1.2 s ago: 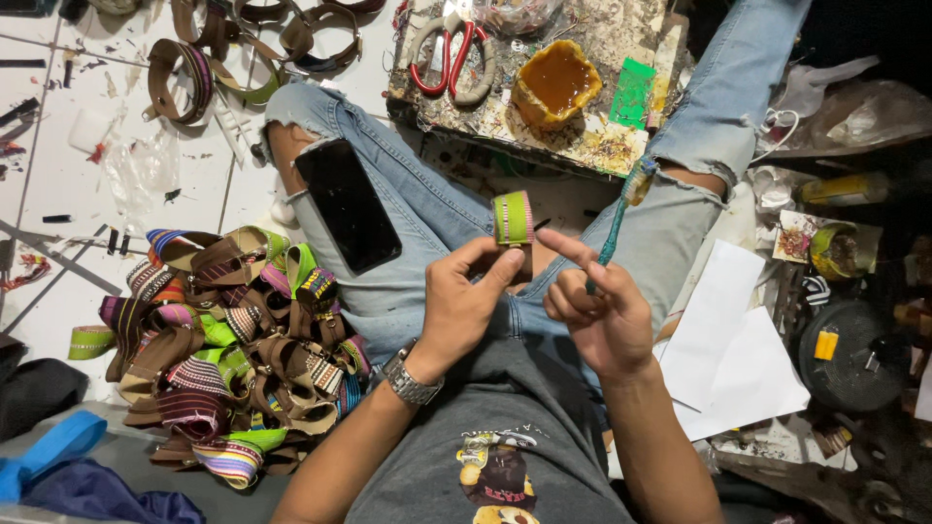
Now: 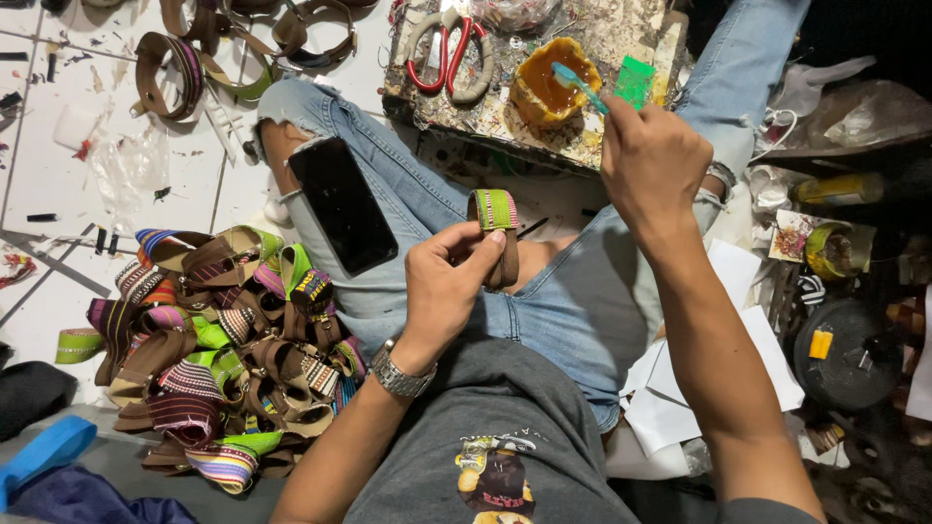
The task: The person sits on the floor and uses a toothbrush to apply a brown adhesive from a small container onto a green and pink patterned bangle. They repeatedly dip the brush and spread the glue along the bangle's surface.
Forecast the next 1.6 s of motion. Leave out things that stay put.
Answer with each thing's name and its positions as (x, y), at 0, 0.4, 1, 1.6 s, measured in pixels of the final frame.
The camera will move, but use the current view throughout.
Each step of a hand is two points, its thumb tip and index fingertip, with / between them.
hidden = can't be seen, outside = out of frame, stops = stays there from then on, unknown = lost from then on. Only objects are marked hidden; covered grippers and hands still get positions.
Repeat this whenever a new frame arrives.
green and pink patterned bangle: (495, 233) (498, 235) (515, 241) (521, 259)
teal toothbrush: (591, 96) (629, 106) (605, 145) (590, 266)
left hand: (500, 236)/(502, 229) (501, 235)/(502, 238) (515, 233)/(513, 246) (519, 251)/(515, 268)
right hand: (612, 110)/(604, 101) (654, 140)/(648, 120) (626, 170)/(623, 153) (598, 274)/(586, 256)

